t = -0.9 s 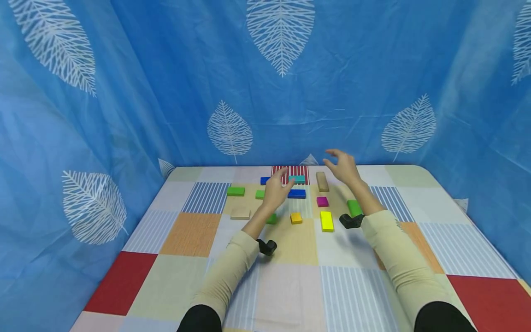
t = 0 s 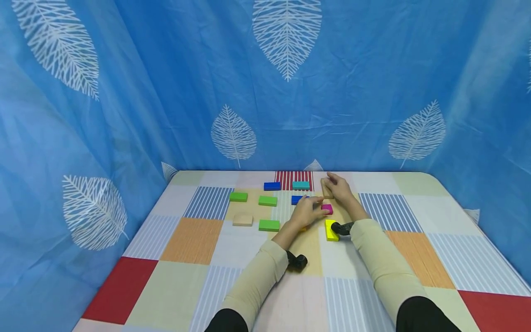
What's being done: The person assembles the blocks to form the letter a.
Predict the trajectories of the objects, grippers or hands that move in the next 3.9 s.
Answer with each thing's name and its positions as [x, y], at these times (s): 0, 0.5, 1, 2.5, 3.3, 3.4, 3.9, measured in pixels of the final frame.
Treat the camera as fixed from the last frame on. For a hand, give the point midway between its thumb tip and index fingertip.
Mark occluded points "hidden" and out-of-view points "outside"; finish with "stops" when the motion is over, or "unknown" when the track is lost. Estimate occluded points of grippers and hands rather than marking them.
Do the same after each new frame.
left hand: [329, 204] [328, 208] [321, 206] [320, 208] [320, 208] [320, 208] [331, 218]
right hand: [329, 176] [327, 181] [321, 183] [323, 188] [322, 194] stops

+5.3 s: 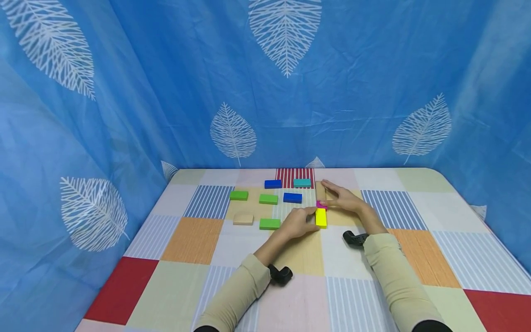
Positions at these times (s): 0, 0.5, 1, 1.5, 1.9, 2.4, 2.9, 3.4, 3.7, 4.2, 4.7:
left hand: [321, 218] [323, 218] [322, 217] [322, 217] [315, 190] [300, 178] [301, 184] [303, 183] [304, 183] [301, 180] [279, 178]

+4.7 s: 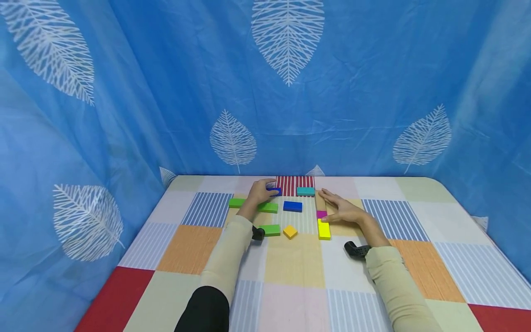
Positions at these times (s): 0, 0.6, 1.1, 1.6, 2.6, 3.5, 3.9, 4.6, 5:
blue block: [273, 192] [274, 192] [286, 192] stops
blue block: [293, 207] [293, 207] [293, 207] [293, 207] [293, 207] [303, 211] [307, 215] stops
left hand: [279, 186] [277, 191] [288, 192] [290, 192] [294, 194] [305, 212] [308, 215] [309, 215] [293, 205]

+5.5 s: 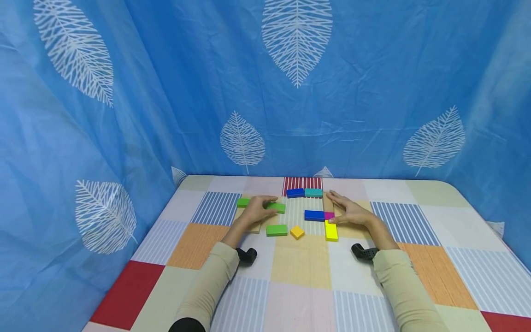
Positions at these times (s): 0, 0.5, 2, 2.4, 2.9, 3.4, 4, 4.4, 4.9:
green block: [276, 207] [280, 209] [294, 214] stops
small orange-yellow square block: [297, 232] [297, 232] [297, 232] [297, 232] [298, 235] [323, 253] [326, 261] stops
left hand: [280, 205] [283, 208] [297, 212] [300, 225] [303, 235] [325, 253] [320, 246] [287, 231] [286, 235]

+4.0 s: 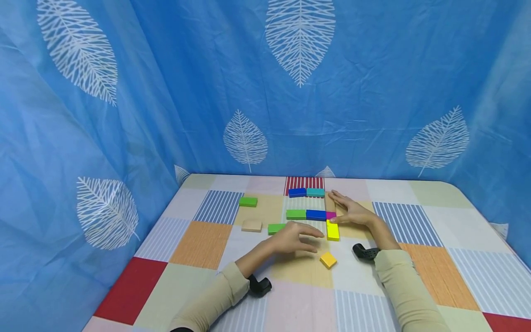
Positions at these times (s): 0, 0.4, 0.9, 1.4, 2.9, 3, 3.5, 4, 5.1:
green block: [276, 229] [276, 229] [282, 232] [305, 259] stops
plain wooden block: [251, 225] [251, 225] [251, 225] [251, 225] [270, 247] [274, 254] [275, 263] stops
green block: [248, 201] [248, 201] [248, 201] [248, 201] [248, 201] [248, 201] [248, 201] [248, 201] [260, 218]
left hand: [322, 246] [289, 230] [288, 235] [311, 263] [272, 248] [275, 254] [275, 251] [251, 204] [257, 221]

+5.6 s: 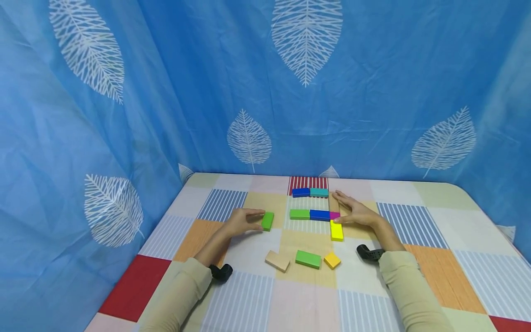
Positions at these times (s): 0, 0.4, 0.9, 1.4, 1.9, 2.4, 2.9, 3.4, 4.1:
green block: [267, 220] [269, 221] [283, 225] stops
left hand: [266, 221] [272, 223] [286, 225] [287, 224] unknown

